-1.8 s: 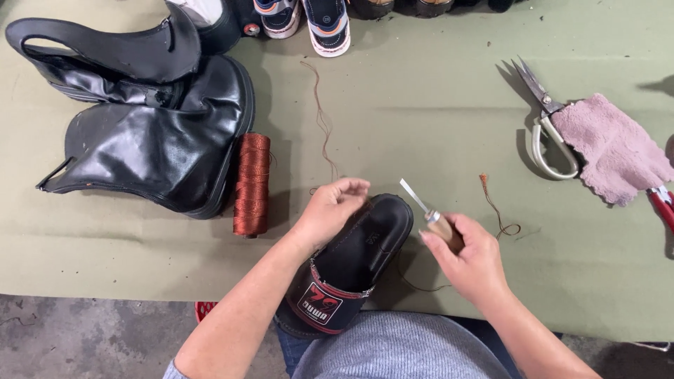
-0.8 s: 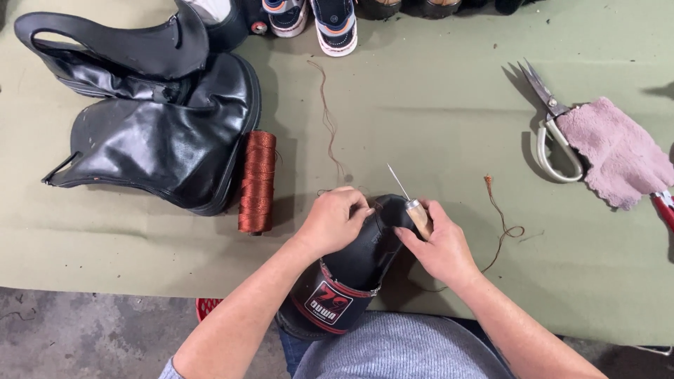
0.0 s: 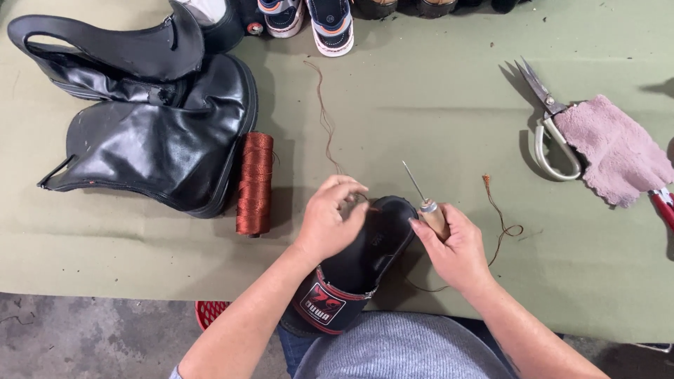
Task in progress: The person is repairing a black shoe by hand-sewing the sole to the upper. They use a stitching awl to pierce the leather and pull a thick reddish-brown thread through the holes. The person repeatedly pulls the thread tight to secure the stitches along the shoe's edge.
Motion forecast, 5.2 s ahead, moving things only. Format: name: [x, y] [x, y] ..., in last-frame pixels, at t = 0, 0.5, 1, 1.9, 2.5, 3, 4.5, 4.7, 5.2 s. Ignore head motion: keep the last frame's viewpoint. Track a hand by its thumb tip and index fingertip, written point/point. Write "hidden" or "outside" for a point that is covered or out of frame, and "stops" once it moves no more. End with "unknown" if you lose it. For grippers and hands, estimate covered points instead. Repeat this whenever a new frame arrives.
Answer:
stitching awl with wooden handle: [429, 208] [421, 247] [419, 246] [419, 244] [442, 228] [451, 220] [456, 217] stops
left hand: [365, 205]/[364, 190] [365, 193]/[365, 201] [371, 196]/[371, 204] [370, 194]/[371, 203] [373, 228]/[376, 204] [370, 213]/[371, 213] [387, 207]/[383, 219] [378, 192]/[383, 200] [386, 151]/[392, 157]
right hand: [414, 223]/[422, 218] [423, 264]/[425, 239] [420, 261]/[421, 239] [419, 259]/[420, 238] [438, 243]/[435, 227] [446, 232]/[456, 216] [385, 252]/[411, 199] [384, 252]/[409, 199] [380, 251]/[400, 201]

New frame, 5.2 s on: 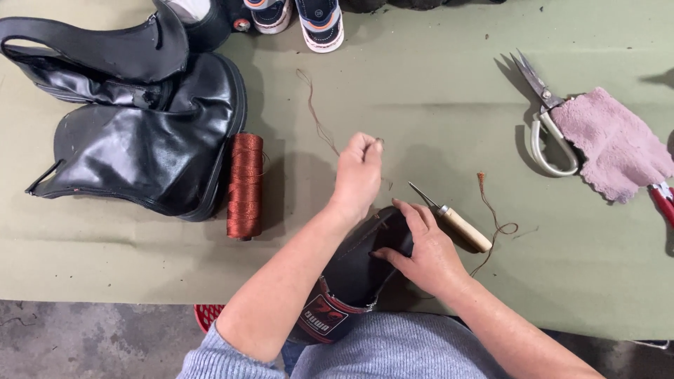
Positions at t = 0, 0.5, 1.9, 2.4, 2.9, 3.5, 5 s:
stitching awl with wooden handle: [451, 217] [451, 217] [451, 217] [449, 217] [483, 195] [494, 201] [502, 206]
reddish-brown stitching thread: [329, 142] [359, 184] [444, 170] [449, 167] [440, 163] [448, 168] [453, 165]
left hand: [378, 152]/[384, 157] [357, 133]/[360, 139] [378, 193]/[378, 203] [379, 215]/[377, 221] [361, 202]/[364, 205] [360, 196]/[363, 199] [354, 196]/[356, 200]
right hand: [374, 253]/[393, 202] [375, 253]/[392, 202] [514, 109]/[512, 112] [463, 246]/[477, 224] [503, 222]/[516, 214] [497, 218]/[511, 216] [502, 224]/[514, 220]

